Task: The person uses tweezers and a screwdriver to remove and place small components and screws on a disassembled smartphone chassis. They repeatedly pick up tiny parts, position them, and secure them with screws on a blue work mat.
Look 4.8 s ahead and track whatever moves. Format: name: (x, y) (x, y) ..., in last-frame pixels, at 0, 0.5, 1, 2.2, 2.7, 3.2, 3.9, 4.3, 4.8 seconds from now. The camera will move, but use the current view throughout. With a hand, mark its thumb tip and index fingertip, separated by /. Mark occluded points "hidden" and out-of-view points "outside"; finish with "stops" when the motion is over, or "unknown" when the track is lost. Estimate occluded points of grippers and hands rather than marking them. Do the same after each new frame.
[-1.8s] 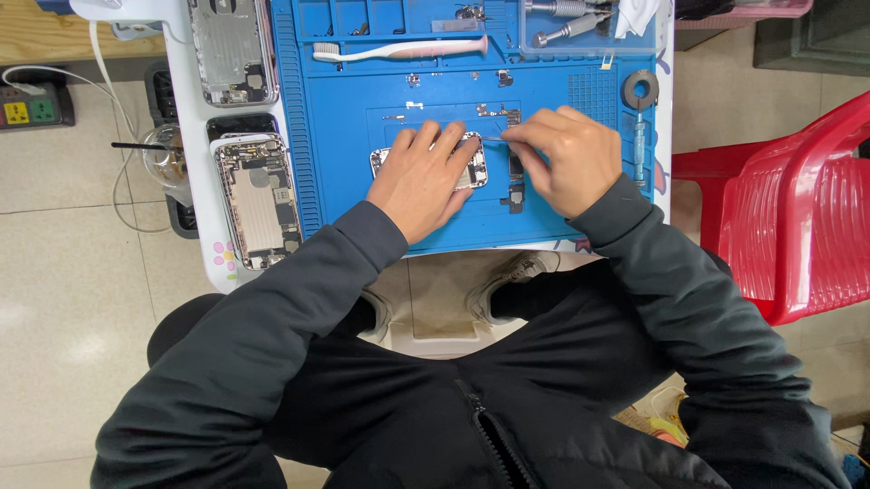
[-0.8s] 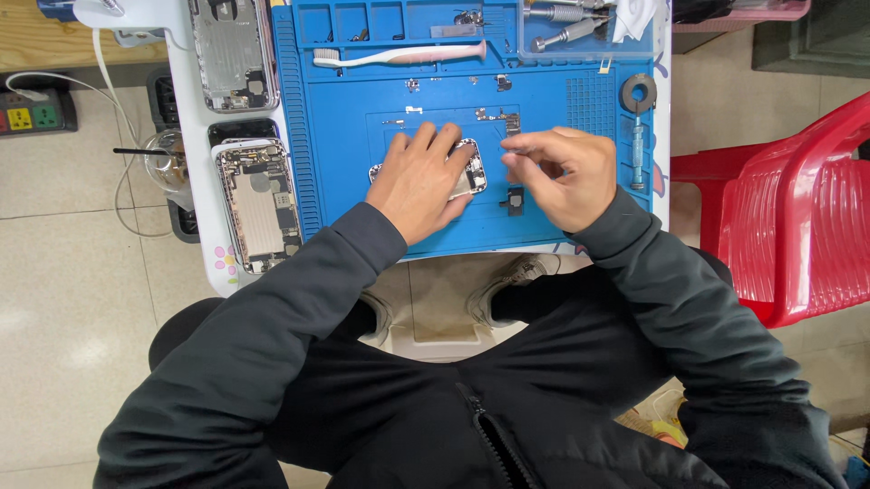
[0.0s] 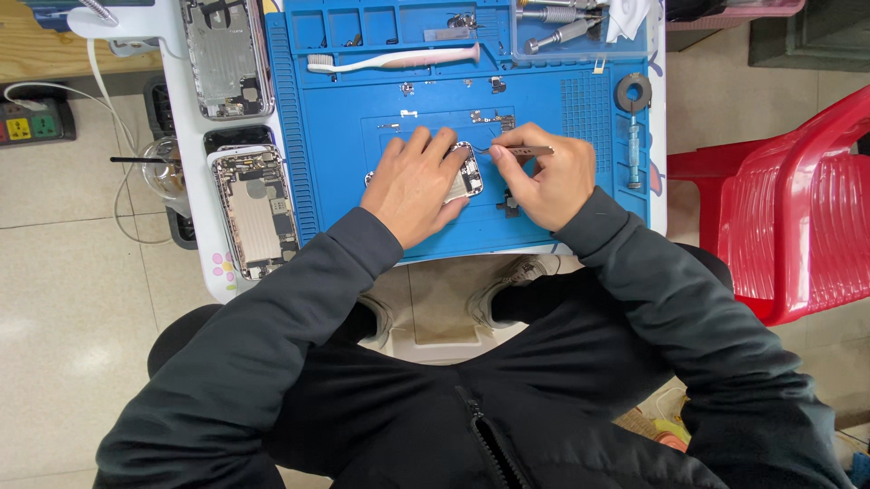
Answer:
curved metal tweezers: (518, 151) (513, 155) (514, 157) (522, 138) (515, 160) (530, 138) (540, 138) (553, 146) (533, 171)
left hand: (462, 199)/(461, 156) (463, 199)/(460, 155) (464, 199)/(461, 155) (464, 199)/(461, 155) (463, 200)/(461, 157) (471, 191)/(459, 151) (467, 154)/(468, 158) (463, 147)/(466, 152) (460, 144)/(464, 152)
right hand: (499, 144)/(495, 145) (493, 146)/(487, 147) (493, 146)/(485, 147) (505, 135)/(494, 137) (492, 148)/(483, 148) (507, 135)/(497, 134) (518, 138)/(506, 143) (525, 141)/(520, 134) (505, 163)/(499, 165)

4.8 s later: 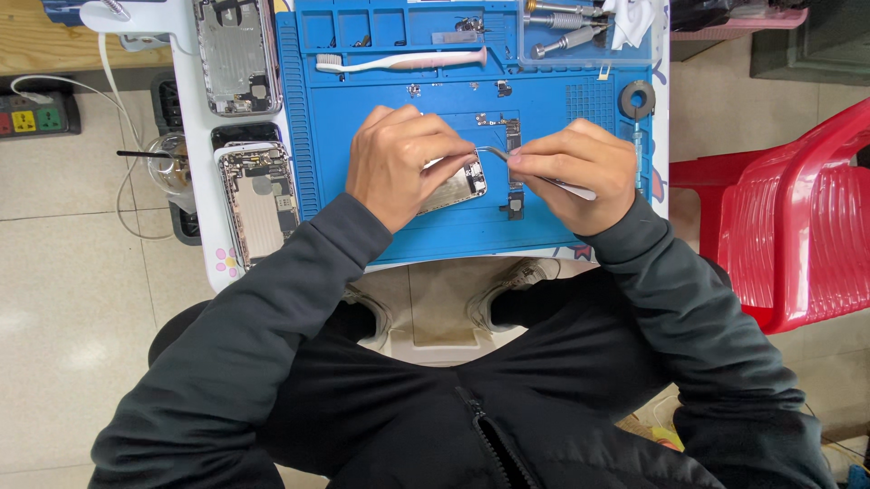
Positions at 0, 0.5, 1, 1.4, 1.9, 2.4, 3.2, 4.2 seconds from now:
curved metal tweezers: (538, 174) (537, 177) (539, 178) (587, 181) (582, 205) stops
left hand: (467, 146)/(471, 154) (466, 147)/(471, 153) (469, 151)/(476, 157) (459, 195)/(466, 154) (457, 202)/(464, 165) stops
right hand: (511, 165)/(505, 168) (510, 170)/(503, 173) (511, 170)/(502, 174) (553, 179)/(551, 181) (566, 211)/(564, 208) stops

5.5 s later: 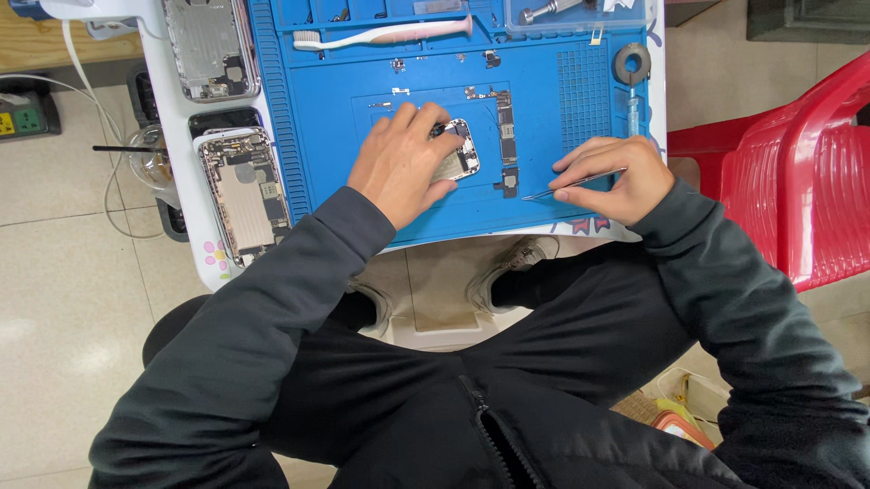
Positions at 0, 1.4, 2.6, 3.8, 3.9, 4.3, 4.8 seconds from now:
curved metal tweezers: (574, 183) (586, 167) (575, 73) (584, 68) (582, 70) (579, 72) (575, 75)
right hand: (557, 189)/(556, 186) (561, 174)/(561, 168) (582, 93)/(577, 61) (580, 70)/(591, 60) (576, 70)/(589, 59) (574, 79)/(588, 61) (653, 63)/(662, 73)

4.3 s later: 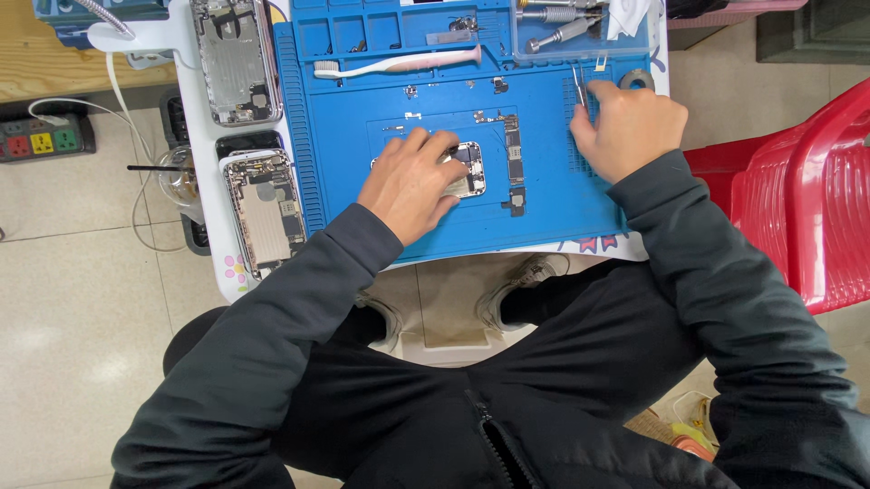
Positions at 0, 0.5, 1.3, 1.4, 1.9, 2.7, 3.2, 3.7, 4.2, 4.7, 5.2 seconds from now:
light blue precision screwdriver: (638, 142) (638, 142) (639, 156) (640, 158) (585, 165) (553, 52) (508, 127) (493, 139) (494, 139) (493, 140) (482, 145)
right hand: (579, 104)/(592, 87) (656, 89)/(666, 98) (641, 146)/(656, 157) (649, 147)/(657, 162) (593, 152)/(580, 155) (538, 47)/(536, 48) (499, 127)/(506, 127) (481, 138)/(494, 141) (482, 141)/(491, 142) (480, 140)/(491, 142) (472, 132)/(481, 133)

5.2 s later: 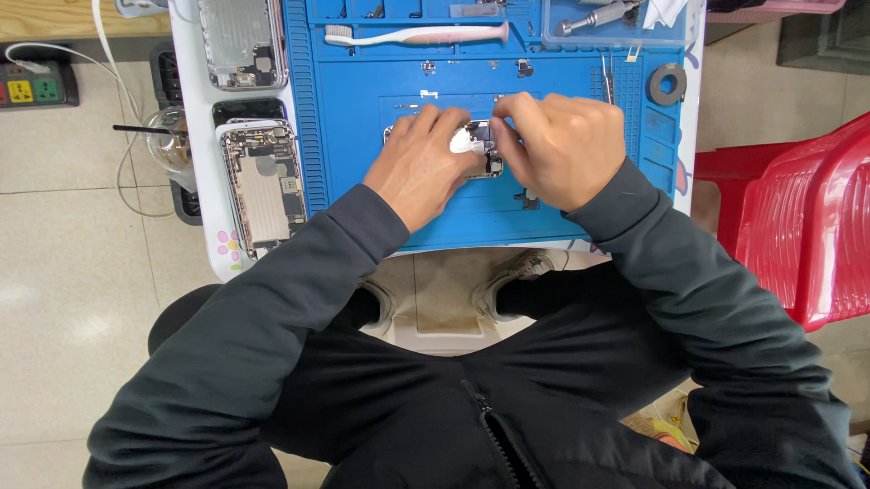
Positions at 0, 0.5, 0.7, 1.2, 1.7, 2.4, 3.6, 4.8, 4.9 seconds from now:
light blue precision screwdriver: (514, 134) (488, 133) (495, 128) (500, 127) (501, 127) (503, 127) (490, 131) (506, 131) (503, 131)
right hand: (496, 117)/(505, 119) (489, 130)/(484, 115) (501, 134)/(493, 114) (492, 132)/(494, 116) (500, 134)/(495, 117) (501, 137)/(493, 114) (496, 134)/(487, 117) (487, 141)/(504, 116) (506, 134)/(501, 121)

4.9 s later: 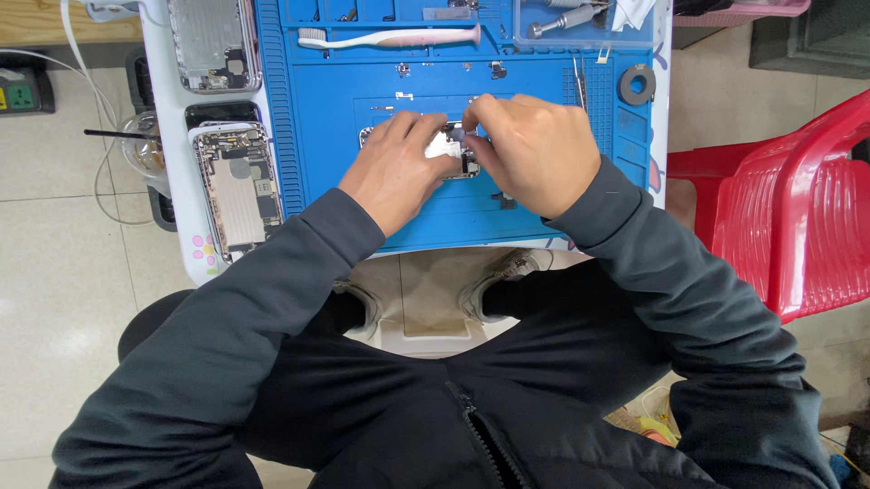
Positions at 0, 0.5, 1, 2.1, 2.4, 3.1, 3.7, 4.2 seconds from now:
light blue precision screwdriver: (477, 132) (473, 132) (474, 139) (495, 157) (495, 156) (473, 158) (474, 165) hidden
right hand: (481, 134)/(475, 122) (462, 130)/(473, 126) (463, 147)/(472, 128) (483, 155)/(475, 138) (481, 154)/(475, 136) (475, 163)/(460, 147) (486, 168)/(467, 153) (483, 171)/(464, 161)

